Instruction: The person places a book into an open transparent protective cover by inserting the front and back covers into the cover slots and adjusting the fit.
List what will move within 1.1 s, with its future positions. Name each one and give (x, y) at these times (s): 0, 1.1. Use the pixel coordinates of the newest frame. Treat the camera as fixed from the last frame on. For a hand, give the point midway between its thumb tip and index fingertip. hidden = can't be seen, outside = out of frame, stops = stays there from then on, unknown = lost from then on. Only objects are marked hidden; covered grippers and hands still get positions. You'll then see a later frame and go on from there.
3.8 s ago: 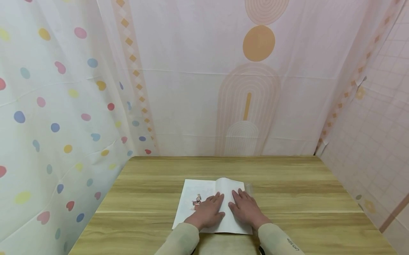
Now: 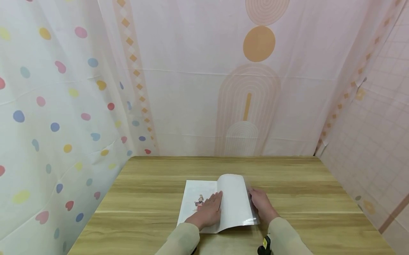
right hand: (239, 191) (226, 187)

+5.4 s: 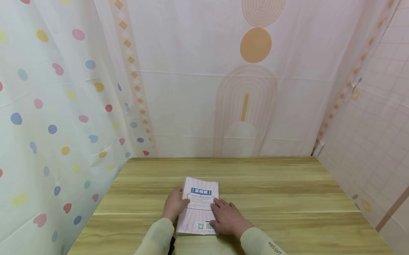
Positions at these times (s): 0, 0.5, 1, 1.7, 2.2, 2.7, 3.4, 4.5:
pink illustrated paperback book: (199, 205) (199, 206) (199, 207) (200, 208) (200, 207) (198, 206) (190, 202) (209, 202)
transparent book cover: (199, 205) (199, 206) (199, 207) (200, 208) (200, 207) (198, 206) (190, 202) (209, 202)
left hand: (176, 193) (176, 196) (175, 198) (183, 200) (198, 201) (203, 202) (195, 200) (204, 188)
right hand: (201, 212) (200, 212) (200, 212) (204, 209) (219, 206) (223, 200) (221, 200) (211, 195)

